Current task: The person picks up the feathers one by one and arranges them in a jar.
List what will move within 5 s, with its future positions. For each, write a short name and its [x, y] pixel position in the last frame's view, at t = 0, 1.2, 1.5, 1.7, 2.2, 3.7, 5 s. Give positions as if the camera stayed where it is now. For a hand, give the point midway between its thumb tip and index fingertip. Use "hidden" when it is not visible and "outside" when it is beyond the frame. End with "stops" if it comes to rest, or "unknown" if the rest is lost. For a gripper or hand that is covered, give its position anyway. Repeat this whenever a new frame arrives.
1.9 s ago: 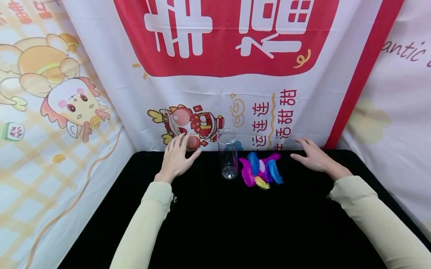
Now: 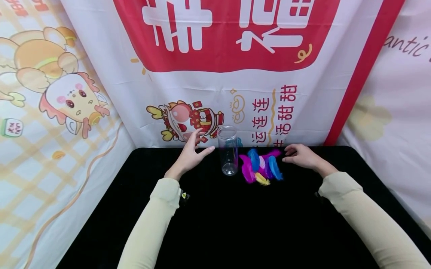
left hand: [205, 136] [213, 137] [215, 136] [216, 135] [219, 135] [224, 134] [227, 136]
right hand: [280, 155] [276, 157] [276, 157] [276, 157] [275, 158] [271, 160] [270, 165]

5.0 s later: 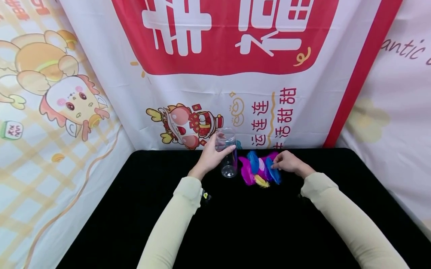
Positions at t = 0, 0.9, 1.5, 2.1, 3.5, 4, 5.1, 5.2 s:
blue feather: [273, 171] [274, 168] [275, 165] [273, 160] [270, 149] [269, 143] [266, 135] [266, 133]
right hand: [270, 167] [270, 163] [272, 160] [270, 154] [270, 143] [268, 138] [265, 130] [265, 129]

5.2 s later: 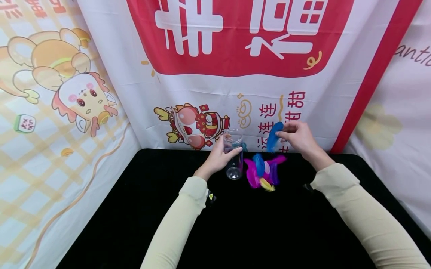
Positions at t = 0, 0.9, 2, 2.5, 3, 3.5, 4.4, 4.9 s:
blue feather: [274, 136] [271, 129] [265, 121] [260, 118] [255, 116] [250, 119] [245, 124] [243, 127]
right hand: [273, 132] [271, 125] [265, 115] [260, 112] [255, 111] [251, 114] [247, 120] [244, 122]

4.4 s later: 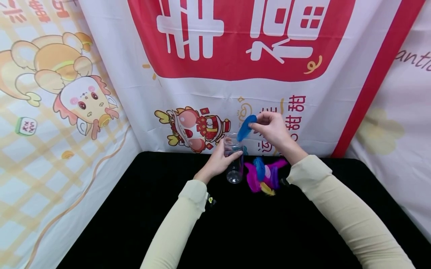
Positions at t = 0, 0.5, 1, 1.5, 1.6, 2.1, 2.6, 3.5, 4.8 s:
blue feather: [246, 128] [244, 130] [240, 134] [237, 136] [237, 136] [237, 138] [234, 170] stops
right hand: [247, 123] [244, 125] [241, 130] [237, 131] [237, 131] [236, 134] [235, 134] [241, 133] [253, 138]

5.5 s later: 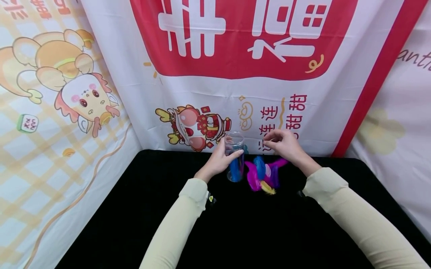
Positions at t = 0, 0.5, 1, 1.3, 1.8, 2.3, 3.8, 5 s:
right hand: [260, 141] [264, 145] [268, 147] [270, 149] [273, 152] [275, 157] [276, 163] [274, 165]

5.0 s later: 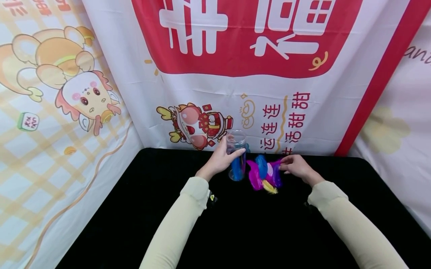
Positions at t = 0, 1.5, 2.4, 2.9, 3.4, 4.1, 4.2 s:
dark purple feather: [277, 177] [277, 179] [278, 177] [279, 175] [278, 173] [277, 169] [278, 168]

